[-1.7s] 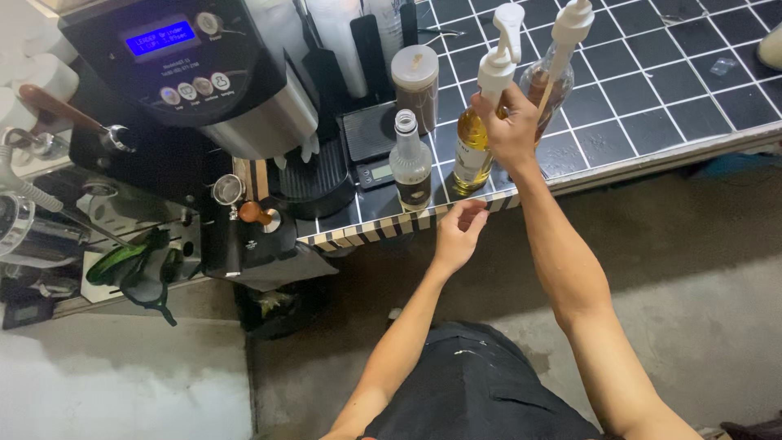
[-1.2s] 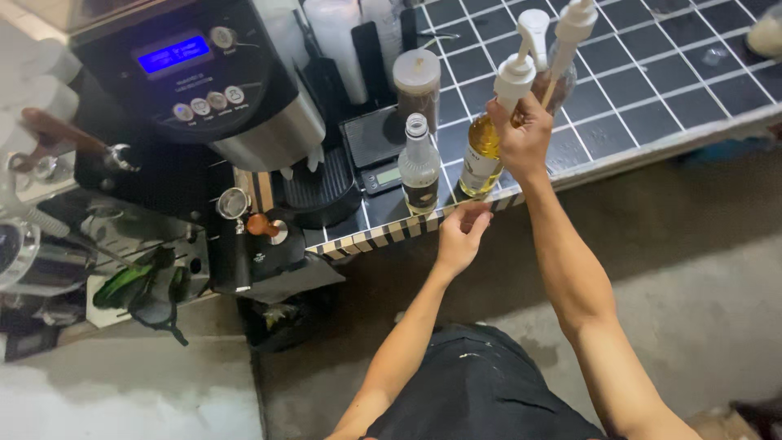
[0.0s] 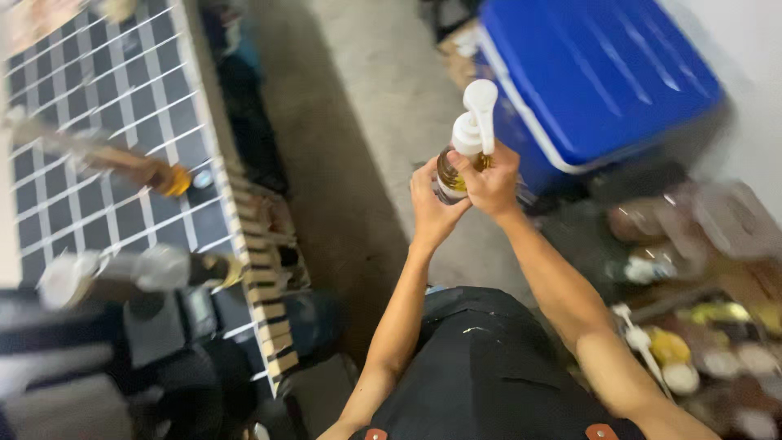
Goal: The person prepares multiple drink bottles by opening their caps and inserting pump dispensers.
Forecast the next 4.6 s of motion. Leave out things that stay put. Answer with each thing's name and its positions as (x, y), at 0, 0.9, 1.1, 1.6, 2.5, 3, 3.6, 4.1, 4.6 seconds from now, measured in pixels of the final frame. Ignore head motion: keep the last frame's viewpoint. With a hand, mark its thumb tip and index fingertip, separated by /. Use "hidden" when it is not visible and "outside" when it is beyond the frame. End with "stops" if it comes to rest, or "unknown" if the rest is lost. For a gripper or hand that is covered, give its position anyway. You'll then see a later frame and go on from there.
yellow syrup bottle with white pump: (462, 159) outside outside outside outside outside outside outside outside
left hand: (474, 195)/(440, 158) outside outside outside outside outside outside outside outside
right hand: (452, 153)/(462, 137) outside outside outside outside outside outside outside outside

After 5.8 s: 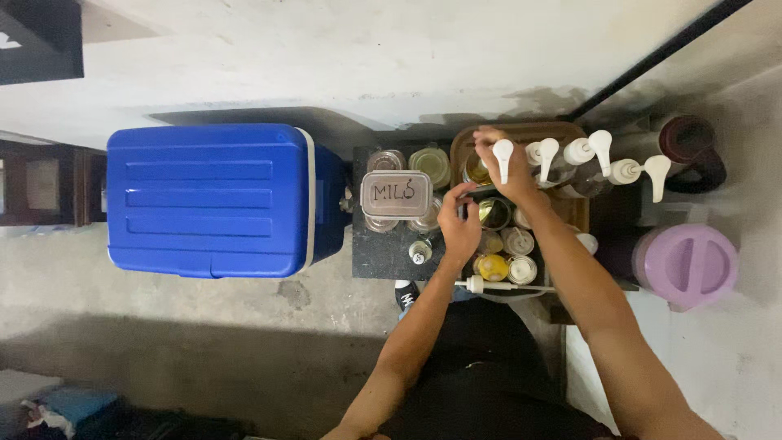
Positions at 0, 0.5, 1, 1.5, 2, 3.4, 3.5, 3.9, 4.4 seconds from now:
yellow syrup bottle with white pump: (486, 165) (666, 396) stops
left hand: (472, 202)/(468, 184) (449, 215)/(446, 199) (345, 268)/(341, 257) outside/(161, 436) outside outside outside outside outside
right hand: (479, 147)/(478, 137) (486, 192)/(500, 168) (378, 240)/(378, 221) (155, 420)/(143, 410) outside outside outside outside outside

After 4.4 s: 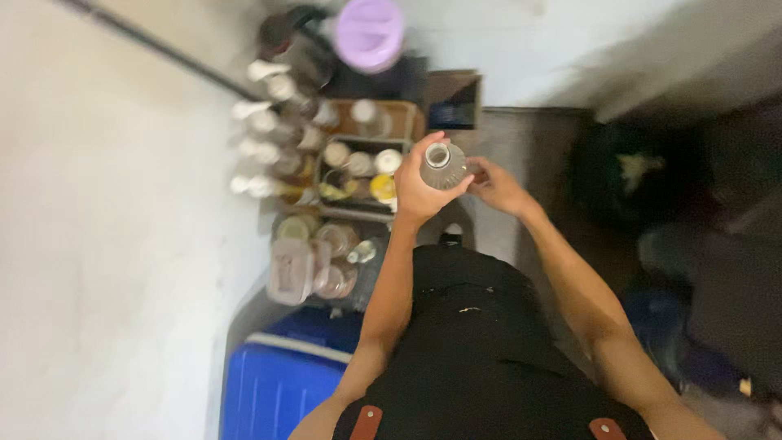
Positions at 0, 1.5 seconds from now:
clear uncapped glass bottle: (442, 165) (568, 182)
left hand: (472, 177)/(440, 133) (593, 209)/(591, 177)
right hand: (468, 188)/(468, 164) (644, 208)/(661, 180)

